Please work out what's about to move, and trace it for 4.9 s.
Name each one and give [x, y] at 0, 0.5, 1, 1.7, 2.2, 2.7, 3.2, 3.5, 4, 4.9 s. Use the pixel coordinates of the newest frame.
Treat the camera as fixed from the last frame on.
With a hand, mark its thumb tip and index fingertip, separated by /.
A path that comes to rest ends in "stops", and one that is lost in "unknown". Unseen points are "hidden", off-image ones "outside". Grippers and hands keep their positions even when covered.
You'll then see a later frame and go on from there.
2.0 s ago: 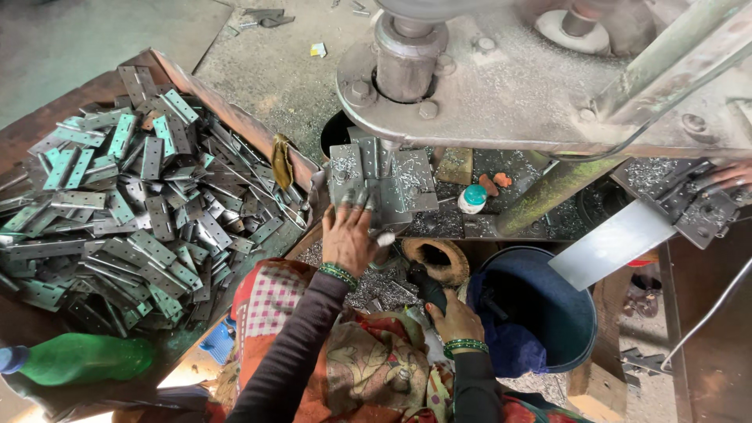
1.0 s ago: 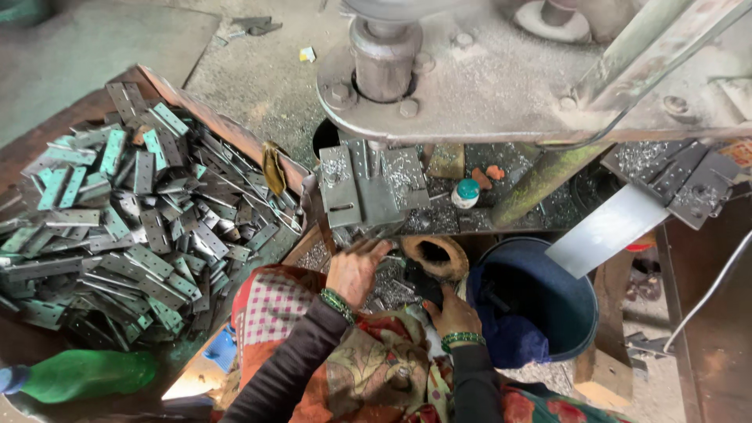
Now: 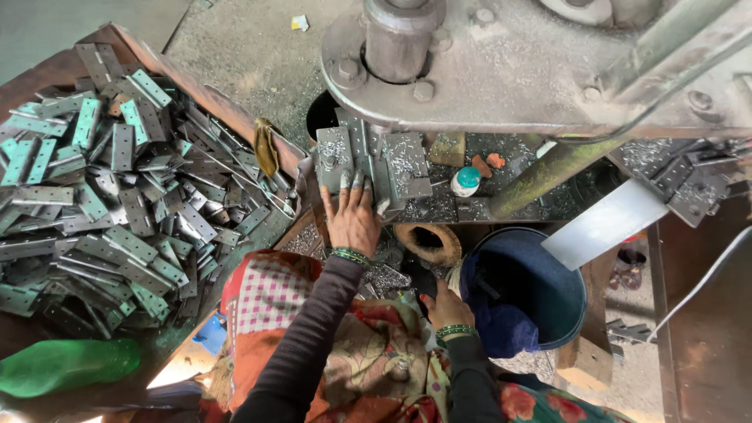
steel hinge: [371, 179] [371, 174] [368, 158] [367, 155] [367, 149] [367, 158] [368, 149] [368, 148] [392, 213] [371, 176]
left hand: [371, 207]/[364, 179] [367, 201]/[363, 178] [368, 186]/[364, 162] [366, 197]/[364, 174] [366, 179]/[364, 159] [361, 189]/[359, 170] [363, 167]/[361, 147] [370, 178]/[363, 152] [372, 224]/[382, 210] [373, 203]/[364, 179]

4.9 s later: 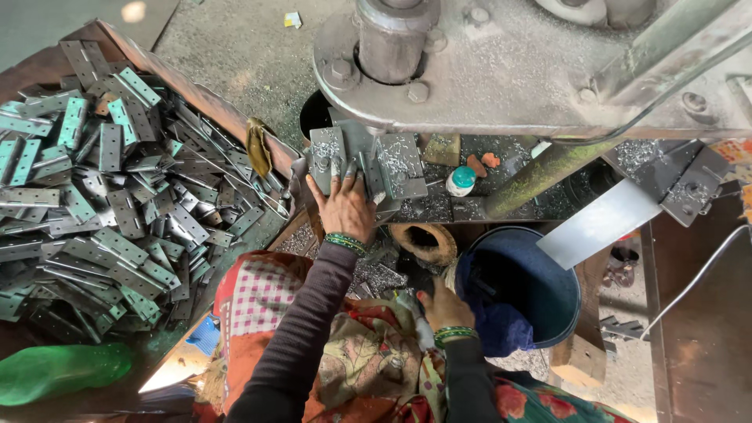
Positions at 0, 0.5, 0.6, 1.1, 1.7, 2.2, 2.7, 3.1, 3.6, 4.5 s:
lever with black wrapped handle: [419, 280] [418, 265] [415, 281] [419, 280] [416, 283] [421, 278] [429, 265] [431, 265] [426, 271] [420, 263]
steel hinge: [365, 175] [366, 175] [366, 174] [364, 164] [362, 154] [361, 147] [359, 138] stops
steel hinge: hidden hidden hidden hidden hidden hidden hidden hidden [171, 260] [367, 181]
left hand: [368, 203]/[358, 179] [369, 208]/[359, 183] [369, 207]/[358, 179] [369, 194]/[360, 169] [358, 185]/[354, 161] [356, 176]/[357, 152] [294, 234]/[293, 217] [188, 256]/[127, 253] [169, 263]/[162, 251] [362, 206]/[359, 187]
right hand: [421, 291]/[436, 277] [423, 289]/[437, 272] [420, 297]/[434, 280] [426, 293]/[437, 275] [422, 299]/[436, 280] [425, 296]/[437, 278] [432, 284]/[448, 270] [435, 284]/[450, 266] [428, 288]/[444, 271] [423, 280]/[440, 262]

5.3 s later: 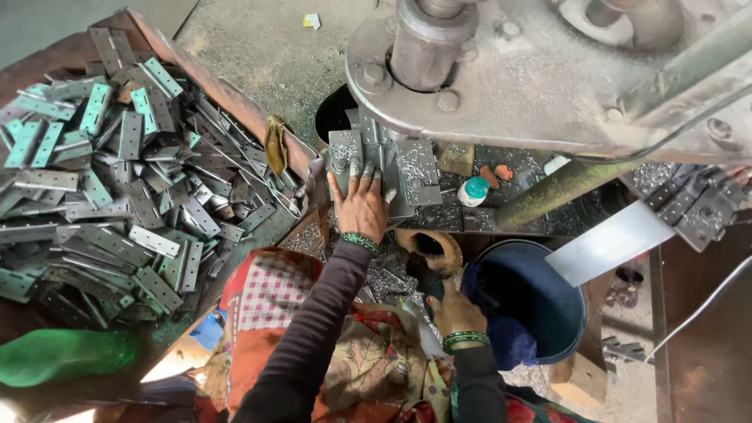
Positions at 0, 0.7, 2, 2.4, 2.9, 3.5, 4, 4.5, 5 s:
steel hinge: [382, 166] [378, 158] [396, 216] [390, 189] [387, 191] [383, 190] [380, 179] [379, 182] [379, 170]
left hand: [378, 195]/[376, 174] [366, 195]/[371, 168] [381, 229]/[389, 217] [398, 208]/[383, 177] [384, 215]/[377, 183] [389, 204]/[377, 177] [382, 206]/[372, 177] [371, 215]/[370, 189] [374, 204]/[372, 175]

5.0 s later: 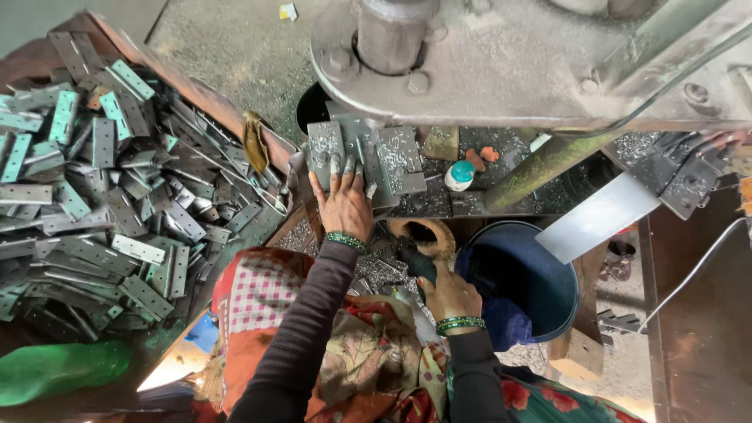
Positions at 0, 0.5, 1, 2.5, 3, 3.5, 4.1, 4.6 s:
lever with black wrapped handle: [419, 262] [421, 267] [420, 275] [423, 263] [418, 261] [421, 263] [418, 278] [417, 278]
steel hinge: [362, 161] [361, 155] [358, 145] [358, 130] [358, 130] [358, 130] [357, 127] hidden
steel hinge: hidden hidden hidden [191, 240] [369, 187] [371, 179] [367, 170] [364, 158]
left hand: [360, 196]/[356, 167] [358, 193]/[356, 167] [358, 183]/[352, 158] [187, 247]/[180, 240] [336, 191]/[363, 177] [372, 211]/[357, 177] [368, 202]/[361, 180] [364, 195]/[358, 179]

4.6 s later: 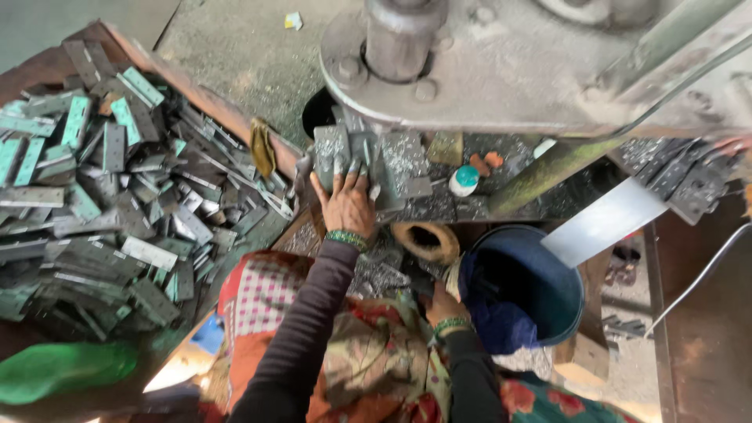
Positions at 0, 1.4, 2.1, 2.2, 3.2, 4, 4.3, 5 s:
lever with black wrapped handle: [421, 283] [420, 270] [417, 265] [419, 266] [419, 282] [425, 271] [421, 283] [430, 274]
steel hinge: [368, 163] [364, 150] [359, 156] [357, 147] [369, 176] [366, 155] [366, 153] [364, 139]
left hand: [368, 200]/[362, 184] [364, 190]/[356, 169] [366, 184]/[359, 166] [375, 188]/[358, 169] [371, 206]/[361, 180] [364, 185]/[360, 164] [365, 186]/[359, 165] [361, 203]/[361, 178]
right hand: [423, 291]/[438, 275] [422, 289]/[437, 276] [417, 280]/[434, 265] [418, 281]/[435, 268] [421, 297]/[435, 280] [426, 290]/[441, 273] [422, 296]/[437, 278] [427, 291]/[449, 265]

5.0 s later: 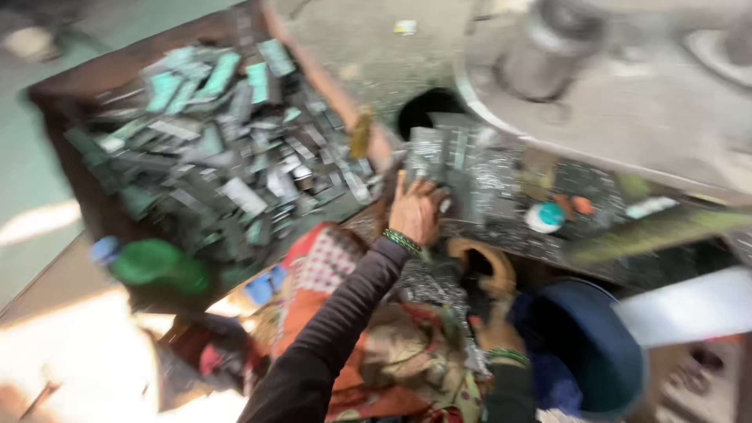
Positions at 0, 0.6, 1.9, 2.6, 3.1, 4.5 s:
lever with black wrapped handle: [478, 301] [486, 288] [475, 293] [472, 293] [477, 286] [468, 304]
steel hinge: hidden hidden [385, 199] [453, 210] [453, 197] [458, 162]
left hand: [436, 210]/[444, 187] [261, 243]/[242, 220] [364, 207]/[362, 192] [430, 246]/[414, 214] [454, 219]/[445, 189] [444, 203]/[448, 183]
right hand: [471, 317]/[501, 299] [486, 305]/[506, 294] [472, 306]/[489, 300] [468, 308]/[487, 302] [479, 303]/[499, 294] [476, 324]/[493, 299]

